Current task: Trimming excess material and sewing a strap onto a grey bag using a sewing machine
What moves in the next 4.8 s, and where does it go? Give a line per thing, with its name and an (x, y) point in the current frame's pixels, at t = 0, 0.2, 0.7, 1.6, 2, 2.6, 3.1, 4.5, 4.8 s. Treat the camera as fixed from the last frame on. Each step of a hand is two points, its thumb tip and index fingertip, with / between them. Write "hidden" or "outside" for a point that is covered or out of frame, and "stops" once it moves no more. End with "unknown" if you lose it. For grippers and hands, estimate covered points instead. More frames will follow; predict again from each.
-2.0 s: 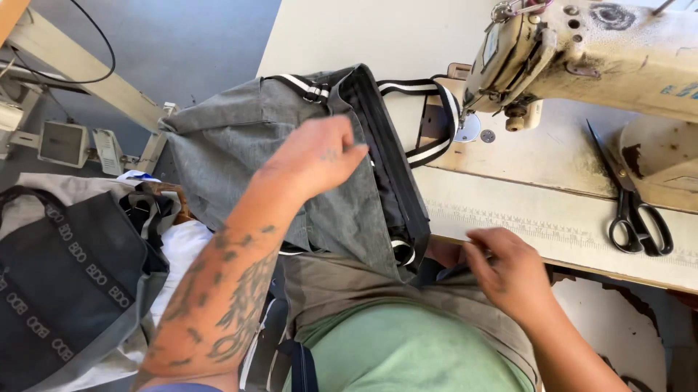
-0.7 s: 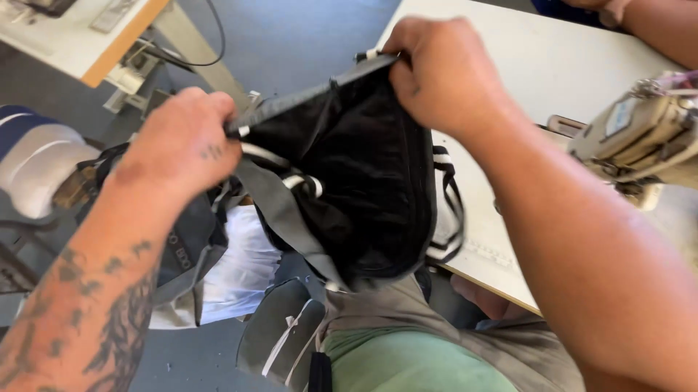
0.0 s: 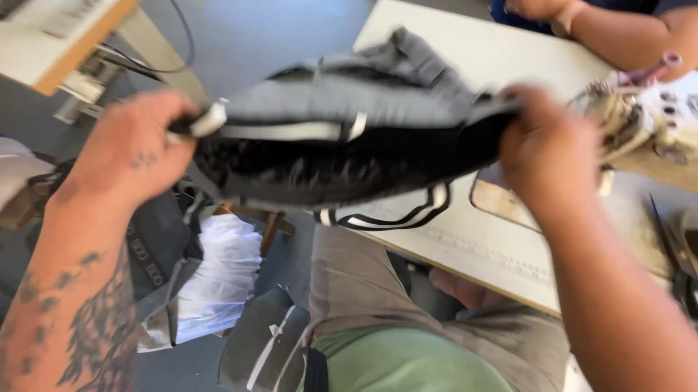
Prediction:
grey bag with striped handles: (349, 131) (371, 151) (380, 138) (394, 136) (393, 136) (457, 158) (464, 163) (399, 143) (392, 144)
left hand: (186, 123)/(195, 89) (284, 222)/(272, 204) (411, 197)/(415, 185) (460, 162)/(453, 165) (455, 164)/(455, 160) (442, 197)/(447, 183) (432, 188)/(437, 176) (432, 174)/(435, 169) (465, 177)/(468, 173)
right hand: (525, 115)/(513, 77) (486, 193)/(476, 172) (500, 215)/(503, 193) (430, 241)/(450, 200) (452, 262)/(461, 233) outside outside (414, 236)/(421, 217) (432, 243)/(451, 215)

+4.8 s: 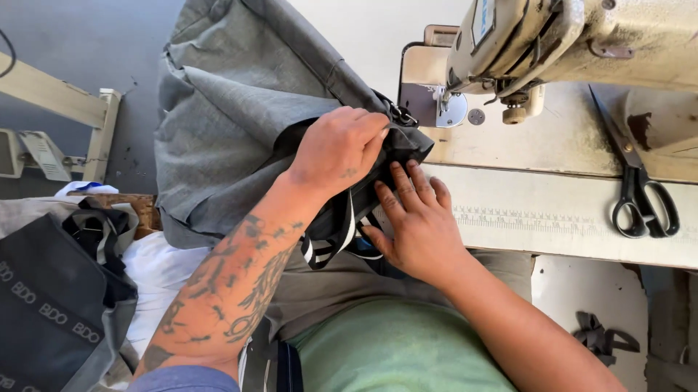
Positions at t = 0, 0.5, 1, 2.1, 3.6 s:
grey bag with striped handles: (273, 125) (274, 129) (270, 128) (270, 127) (278, 138)
left hand: (383, 136)/(385, 129) (380, 129)/(383, 124) (384, 138)/(394, 151) (406, 157)/(406, 155) (343, 224)/(328, 192)
right hand: (366, 225)/(380, 185) (417, 191)/(420, 174) (409, 168)/(417, 161) (412, 164)/(415, 163) (426, 191)/(438, 171)

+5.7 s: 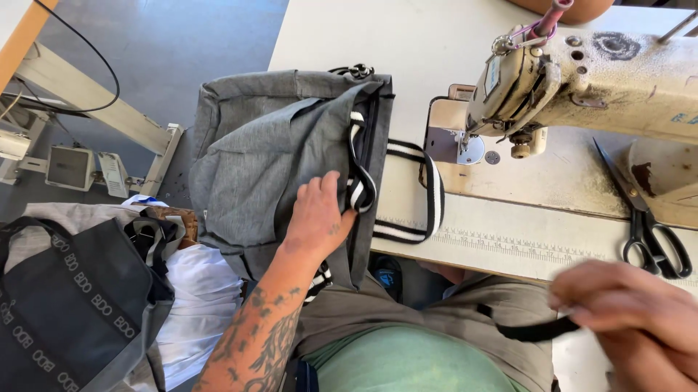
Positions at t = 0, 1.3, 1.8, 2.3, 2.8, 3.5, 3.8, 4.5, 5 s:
grey bag with striped handles: (289, 169) (273, 183) (109, 231) (283, 220) (322, 187) (333, 178) (346, 172) (364, 183) (410, 198)
black strap: (534, 329) hidden hidden hidden hidden hidden hidden (523, 298) (512, 270)
left hand: (359, 211)/(333, 176) (282, 283)/(289, 262) outside (410, 104)/(425, 100) (407, 197)/(392, 152) (448, 143)/(421, 118) (460, 136)/(447, 106) (450, 157)/(455, 103) (555, 272)/(566, 230)
right hand: (650, 343)/(623, 345) (354, 112)/(353, 116) (279, 162)/(275, 168) (413, 322)/(410, 304) (424, 215)/(422, 208) (431, 231)/(442, 194) (447, 232)/(456, 189) (486, 235)/(492, 192) outside/(572, 184)

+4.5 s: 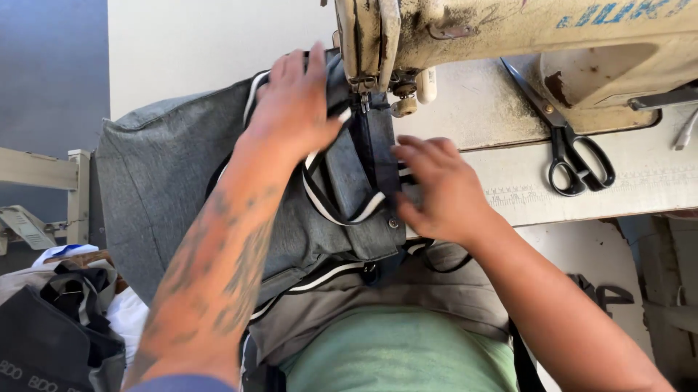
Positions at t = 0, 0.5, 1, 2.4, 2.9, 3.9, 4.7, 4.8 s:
grey bag with striped handles: (240, 191) (245, 230) (245, 230) (245, 230) (245, 230) (247, 184) (242, 158) (244, 157)
black strap: (447, 265) (424, 246) (397, 224) (422, 309) (394, 292) (404, 222) (390, 211) (392, 214)
left hand: (341, 126)/(327, 58) (453, 253)/(455, 201) (376, 214)/(383, 203) (385, 290)/(430, 280) (369, 168)/(377, 179) (361, 169)/(344, 154) (366, 186)/(359, 132) (365, 189)/(361, 133)
right hand: (399, 205)/(393, 156) (598, 247)/(449, 144) (419, 242)/(403, 233) (447, 333)/(418, 314) (398, 281)/(391, 271) (400, 193)/(395, 176) (382, 164)/(374, 159) (382, 164)/(375, 160)

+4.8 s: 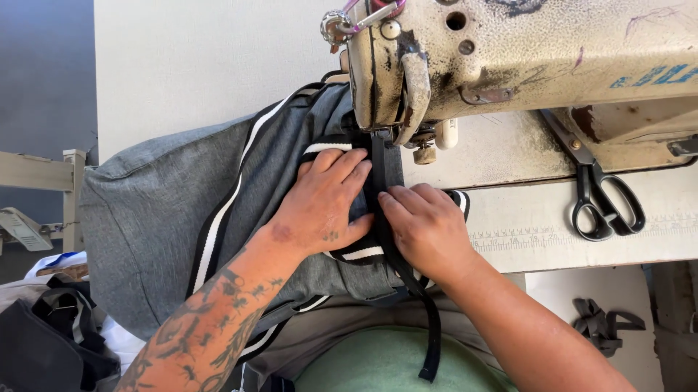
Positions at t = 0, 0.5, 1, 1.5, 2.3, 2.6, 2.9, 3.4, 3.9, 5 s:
grey bag with striped handles: (240, 212) (236, 207) (230, 198) (234, 232) (234, 233) (229, 235) (234, 233) (235, 235) (247, 245) (265, 249)
black strap: (401, 261) (398, 260) (388, 245) (378, 240) (383, 264) (380, 264) (381, 264) (382, 265) (388, 274) (387, 281)
left hand: (372, 224)/(368, 166) (367, 220)/(370, 171) (351, 203)/(355, 157) (361, 242)/(366, 197) (367, 256)/(369, 209) (365, 256)/(369, 210) (366, 255)/(369, 208) (364, 253)/(366, 214) (348, 163)/(332, 115) (336, 160)/(338, 156)
right hand: (392, 207)/(384, 200) (390, 204)/(380, 196) (371, 185)/(364, 181) (379, 236)/(370, 223) (376, 244)/(378, 213) (374, 253)/(377, 212) stops

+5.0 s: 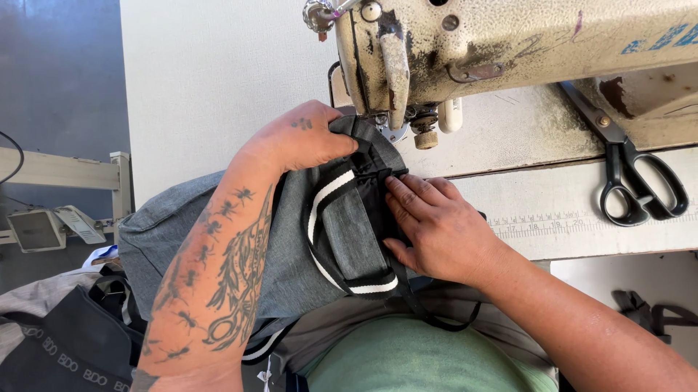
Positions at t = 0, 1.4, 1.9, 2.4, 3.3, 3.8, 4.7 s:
grey bag with striped handles: (273, 234) (250, 226) stops
black strap: (397, 267) (390, 260) (391, 250) stops
left hand: (344, 147)/(348, 144) (375, 207)/(375, 195) (375, 220)/(384, 203) (368, 217)/(381, 202) stops
right hand: (386, 240)/(390, 199) (387, 238)/(389, 196) (387, 226)/(387, 190) (390, 187)/(388, 179) (391, 171)/(385, 164) (389, 168)/(383, 161) (392, 230)/(387, 193)

